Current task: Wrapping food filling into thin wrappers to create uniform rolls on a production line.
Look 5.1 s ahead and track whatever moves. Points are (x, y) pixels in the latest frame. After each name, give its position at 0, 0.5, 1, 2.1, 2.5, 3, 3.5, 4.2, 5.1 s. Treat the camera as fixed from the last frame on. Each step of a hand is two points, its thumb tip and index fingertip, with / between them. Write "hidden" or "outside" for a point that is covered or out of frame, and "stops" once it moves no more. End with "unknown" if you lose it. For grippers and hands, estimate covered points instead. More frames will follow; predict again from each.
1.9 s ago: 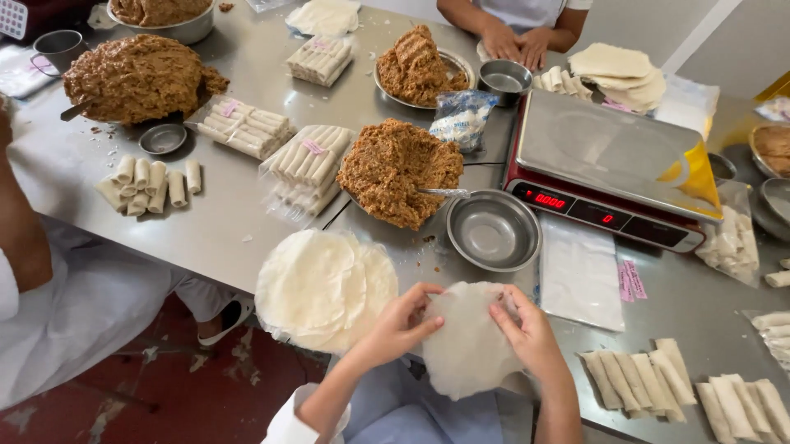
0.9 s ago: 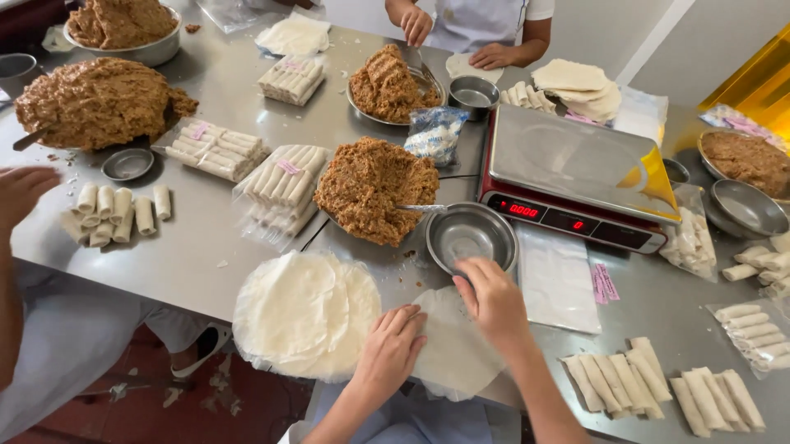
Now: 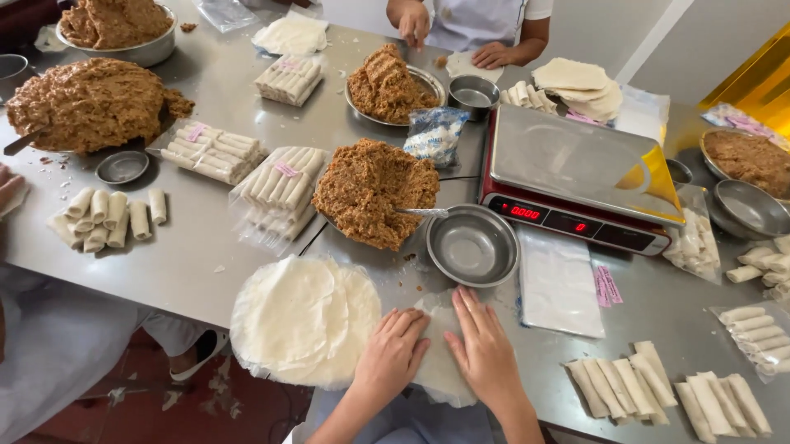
thin round spring roll wrapper: (442, 347) (449, 347) (453, 349) (462, 346) stops
metal fork: (421, 212) (421, 212) (421, 212) (422, 183) (423, 173) (477, 244) (507, 354) (489, 366) (480, 372)
dollop of brown filling: hidden hidden hidden hidden hidden (438, 238) (454, 349) stops
left hand: (428, 338)/(429, 318) (427, 339)/(427, 322) (426, 338)/(426, 327) (425, 337)/(426, 328) (427, 338)/(429, 329) (435, 368)/(435, 356) (444, 385)/(445, 383) (435, 383)/(445, 384) (440, 385)/(442, 371)
right hand: (445, 333)/(454, 294) (463, 338)/(470, 303) (481, 303)/(474, 285) (417, 141)/(419, 153) (427, 174)/(437, 173) (504, 255)/(494, 251) (551, 376)/(539, 365) (521, 378)/(510, 372) (512, 386)/(501, 379)

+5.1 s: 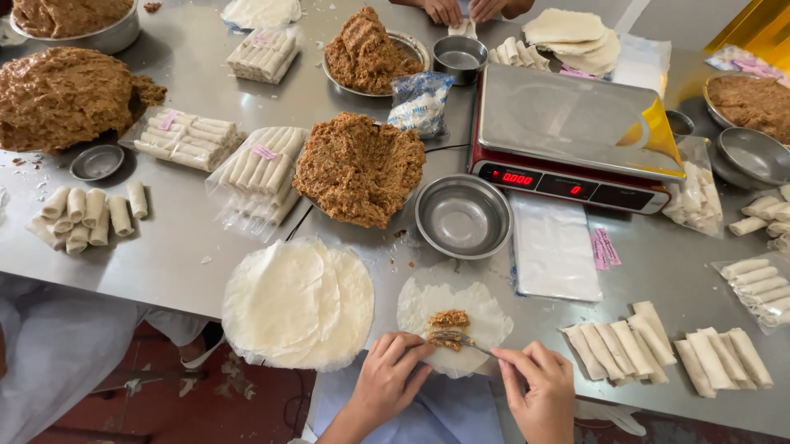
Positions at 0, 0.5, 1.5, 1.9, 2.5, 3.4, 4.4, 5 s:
thin round spring roll wrapper: (454, 323) (458, 326) (449, 323) (449, 324) (449, 323) (445, 307) (448, 313) (451, 316)
metal fork: (472, 345) (480, 329) (475, 324) (481, 322) (484, 308) (417, 201) stops
left hand: (429, 362)/(432, 348) (439, 327)/(432, 322) (432, 377)/(424, 370) (421, 367)/(419, 364) (427, 375)/(419, 368) (430, 291)/(428, 287) (424, 331)/(429, 311) (409, 318)/(417, 320)
right hand: (504, 358)/(493, 352) (505, 341)/(500, 332) (498, 337)/(496, 332) (503, 331)/(502, 325) (504, 315)/(494, 303) (445, 323)/(443, 306) (466, 346)/(473, 319) (490, 332)/(484, 322)

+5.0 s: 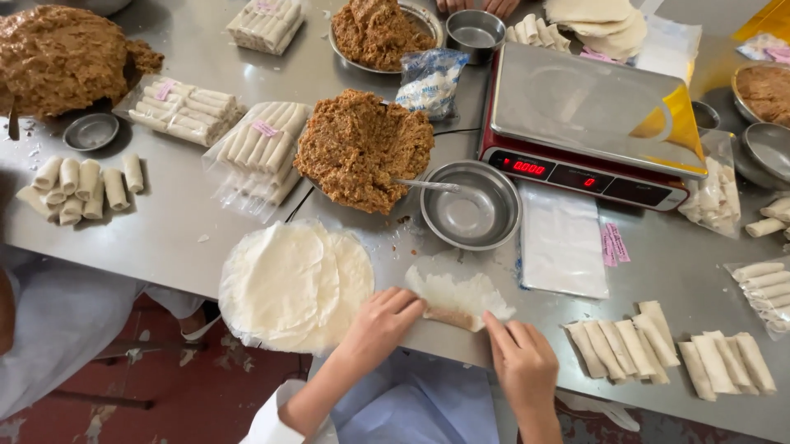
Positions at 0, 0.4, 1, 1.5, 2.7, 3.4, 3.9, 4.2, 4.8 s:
thin round spring roll wrapper: (454, 306) (454, 296) (451, 289) (454, 284) (457, 267) (454, 279) (488, 374) (774, 359) (754, 365)
left hand: (411, 307)/(419, 309) (436, 326)/(446, 318) (437, 301)/(440, 307) (435, 296)/(438, 296) (443, 274)/(444, 268) (449, 289)/(454, 265) (476, 388)/(481, 350) (436, 341)/(443, 324) (296, 268)/(279, 248)
right hand: (494, 325)/(487, 314) (465, 317)/(462, 305) (458, 309)/(454, 303) (474, 298)/(462, 296) (464, 280)/(464, 263) (458, 292)/(460, 278) (496, 381)/(497, 373) (745, 374)/(761, 369) (726, 365)/(757, 355)

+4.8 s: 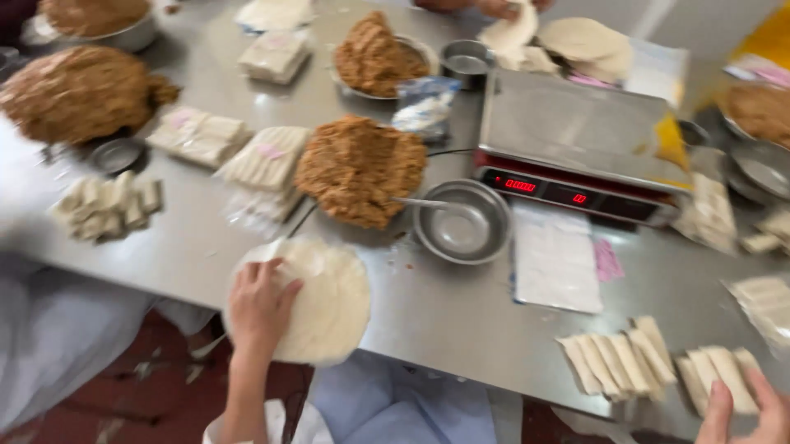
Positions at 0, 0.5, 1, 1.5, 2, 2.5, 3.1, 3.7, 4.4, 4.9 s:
thin round spring roll wrapper: (309, 300) (307, 303) (357, 338) (373, 323) (439, 386) (440, 331) (426, 328) (439, 320) (430, 326) (436, 323)
left hand: (297, 282)/(281, 262) (282, 268)/(277, 272) (368, 308)/(370, 280) (366, 301)/(364, 289) (426, 355)/(433, 314) (405, 319)/(412, 295) (416, 327)/(417, 306) (420, 333)/(428, 322) (423, 368)/(424, 361) (407, 334)/(407, 330)
right hand: (720, 382)/(750, 372) (398, 343)/(388, 340) (375, 313)/(379, 321) (397, 334)/(412, 336) (462, 331)/(452, 325) (465, 288)/(462, 290) (428, 300)/(421, 279) (446, 321)/(468, 283) (446, 268)/(450, 254) (466, 310)/(466, 290)

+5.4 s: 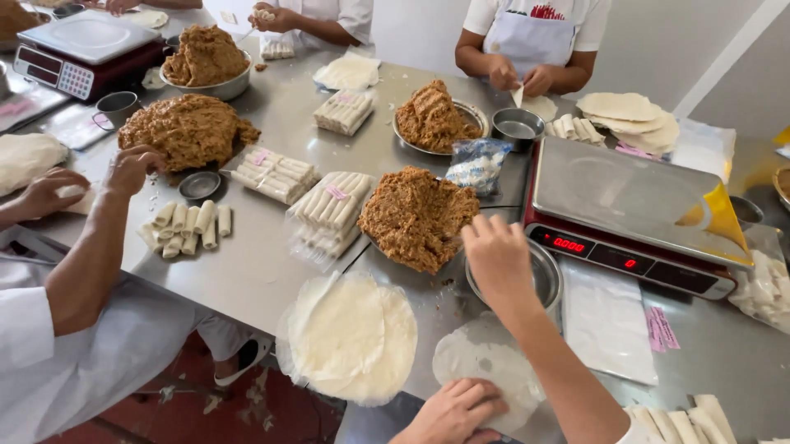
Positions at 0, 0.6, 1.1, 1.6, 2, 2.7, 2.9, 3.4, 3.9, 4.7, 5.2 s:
metal fork: (469, 235) (459, 212) (468, 276) (451, 234) (478, 238) (482, 240) (459, 243) (454, 237) (526, 355) (533, 394) (532, 303)
dollop of brown filling: hidden hidden hidden hidden hidden hidden hidden hidden (486, 341) (494, 381) (489, 377)
left hand: (503, 433)/(509, 405) (499, 427)/(505, 405) (498, 428)/(503, 405) (500, 430)/(504, 405) (499, 431)/(503, 406) (501, 433)/(503, 405) (501, 434)/(504, 406) (500, 434)/(505, 406) (489, 433)/(498, 428) (478, 417)/(480, 411) (474, 420)/(478, 411)
right hand: (483, 243)/(476, 241) (498, 211)/(484, 221) (480, 276)/(485, 275) (462, 233)/(468, 236) (496, 239)/(501, 242) (497, 244)/(502, 245) (467, 246)/(478, 251) (466, 240)/(473, 248) (541, 359)/(541, 356) (556, 402)/(555, 402) (557, 325)/(545, 312)

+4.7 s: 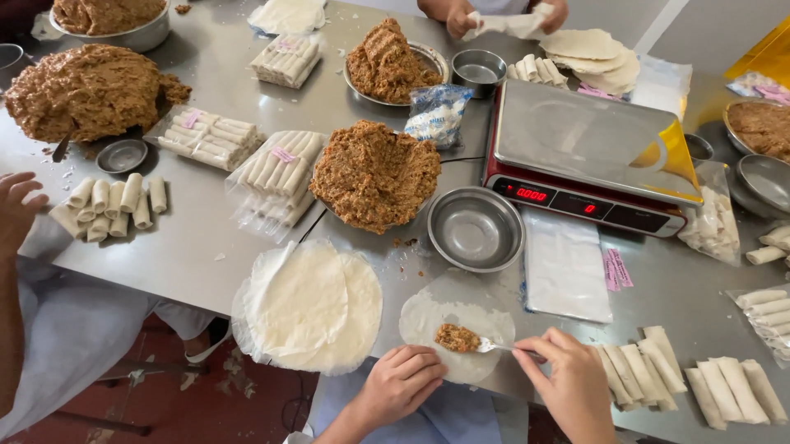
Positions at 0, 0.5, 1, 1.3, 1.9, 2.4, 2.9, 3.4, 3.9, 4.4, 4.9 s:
thin round spring roll wrapper: (457, 331) (457, 331) (446, 326) (457, 313) (453, 322) (459, 318) (456, 318) (459, 318) (458, 312) (455, 309) (456, 305)
metal fork: (496, 345) (491, 259) (422, 216) stops
left hand: (442, 377)/(444, 370) (438, 380)/(442, 370) (446, 357)/(439, 361) (453, 325)/(449, 319) (443, 350)/(444, 338) (449, 331)/(445, 328) (429, 345)/(437, 318) (420, 319)/(425, 321) (451, 339)/(454, 334) (445, 334)/(451, 328) (449, 310)/(449, 308)
right hand: (517, 352)/(517, 351) (516, 280)/(503, 268) (440, 279)/(443, 269) (466, 325)/(469, 327) (452, 351)/(451, 336) (456, 345)/(458, 330) (464, 358)/(476, 325) (493, 339)/(488, 331) (470, 330)/(465, 320) (459, 340)/(454, 324) (459, 326)/(462, 321)

